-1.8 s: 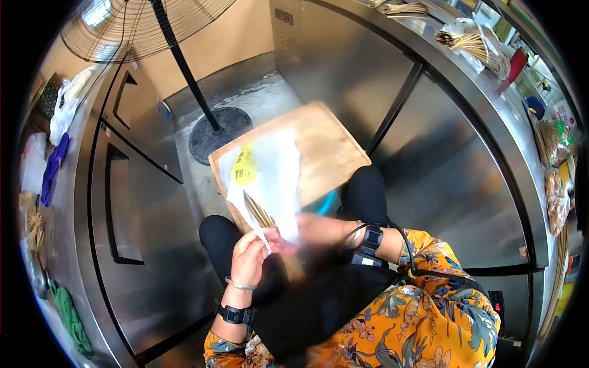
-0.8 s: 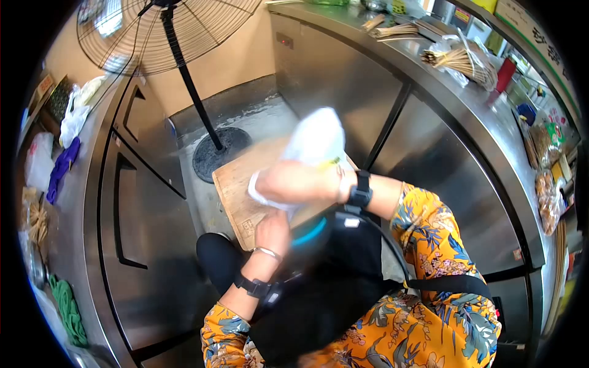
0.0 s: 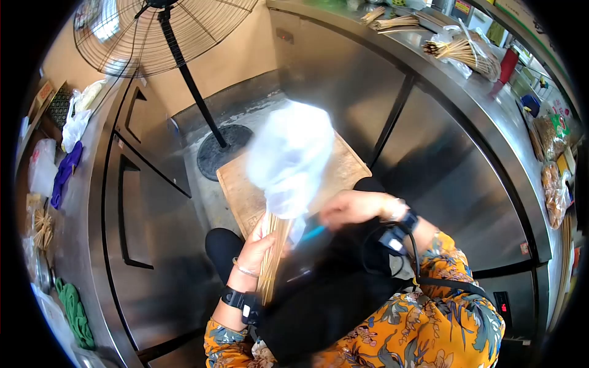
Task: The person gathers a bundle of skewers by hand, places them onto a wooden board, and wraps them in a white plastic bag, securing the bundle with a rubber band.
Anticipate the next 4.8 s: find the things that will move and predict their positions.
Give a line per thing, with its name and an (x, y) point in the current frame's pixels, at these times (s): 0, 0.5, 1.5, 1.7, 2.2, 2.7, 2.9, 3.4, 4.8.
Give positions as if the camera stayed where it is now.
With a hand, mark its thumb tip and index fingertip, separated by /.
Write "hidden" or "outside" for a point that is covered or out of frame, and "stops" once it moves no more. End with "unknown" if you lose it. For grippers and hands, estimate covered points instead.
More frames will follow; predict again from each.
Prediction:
bundle of bamboo skewers: (274, 250) (270, 253) (283, 253) (279, 257) (265, 271) (259, 267) (259, 267) (264, 257) (284, 249)
white plastic bag with yellow print: (291, 158) (279, 161) (285, 174) (275, 175) (256, 192) (251, 196) (252, 195) (250, 199) (277, 185)
left hand: (278, 236)/(280, 210) (271, 236)/(266, 211) (283, 219)/(274, 196) (272, 224)/(259, 200) (249, 244)/(242, 228) (238, 244)/(232, 238) (240, 241)/(236, 237) (279, 259)/(247, 238) (278, 228)/(285, 229)
right hand: (325, 223)/(320, 220) (307, 191)/(298, 190) (287, 218)/(289, 209) (276, 219)/(277, 214) (252, 245)/(246, 239) (244, 247)/(231, 238) (242, 245)/(235, 238) (248, 237)/(241, 235) (285, 210)/(284, 209)

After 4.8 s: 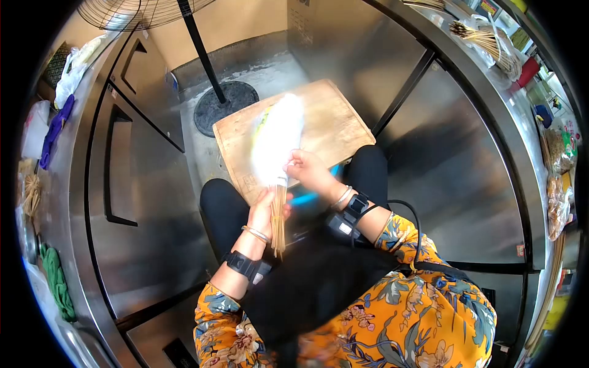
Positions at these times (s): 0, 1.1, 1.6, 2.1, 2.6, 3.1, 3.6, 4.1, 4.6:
bundle of bamboo skewers: (278, 210) (297, 213) (305, 223) (302, 214) (299, 213) (288, 189) (286, 184) stops
white plastic bag with yellow print: (277, 140) (277, 141) (279, 143) (281, 143) (280, 142) (273, 119) (284, 116) stops
left hand: (273, 187)/(281, 188) (283, 184)/(293, 191) (285, 183)/(297, 190) (285, 187)/(295, 190) (285, 184)/(297, 191) (277, 161)/(288, 168) (299, 129)/(311, 138) (442, 133)/(445, 141) (452, 164)/(452, 170)
right hand: (283, 168)/(283, 166) (294, 173)/(295, 171) (294, 187)/(291, 181) (289, 176)/(288, 168) (293, 188)/(290, 181) (312, 153)/(307, 145) (308, 125)/(305, 124) (302, 121)/(299, 119) (302, 125)/(302, 123)

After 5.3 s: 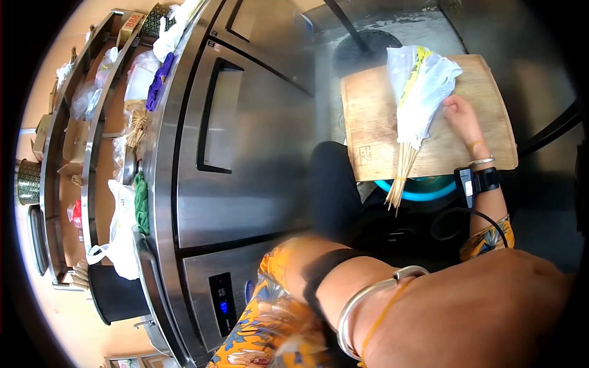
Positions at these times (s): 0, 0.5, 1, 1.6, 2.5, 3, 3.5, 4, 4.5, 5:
wooden cutting board: (427, 118) (427, 118) (427, 118) (427, 118) (428, 118) (421, 139) (416, 128) (408, 124) (410, 133) (414, 146)
blue plastic basin: (419, 188) (419, 188) (419, 188) (419, 188) (419, 188) (419, 188) (405, 200) (407, 197) (407, 197) (412, 189)
right hand: (446, 110)/(445, 106) (446, 111)/(445, 106) (445, 109)/(444, 105) (443, 116)/(442, 112) (502, 134)/(512, 139) (482, 174)/(493, 170) (428, 187)/(427, 196) (475, 134)/(482, 138) (491, 136)/(499, 153) (467, 184)/(464, 185)

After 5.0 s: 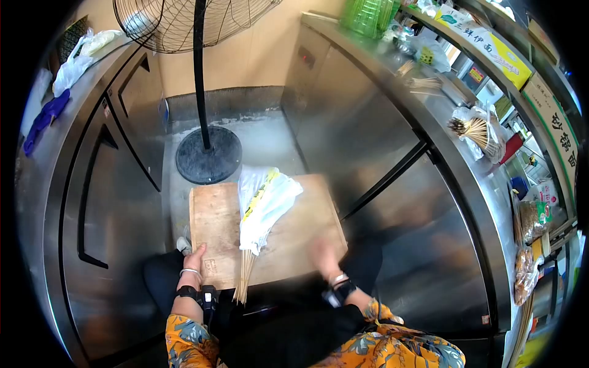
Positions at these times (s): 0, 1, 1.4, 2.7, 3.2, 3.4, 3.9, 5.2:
wooden cutting board: (266, 231) (262, 204) (262, 213) stops
blue plastic basin: (270, 266) (274, 251) hidden hidden (229, 166) stops
left hand: (204, 243)/(206, 247) (207, 221)/(203, 228) (207, 232)/(197, 239) (180, 207)/(182, 207) (183, 207)/(184, 206) stops
right hand: (316, 246)/(314, 248) (299, 231)/(300, 236) (305, 241)/(306, 242) (333, 227)/(336, 228) stops

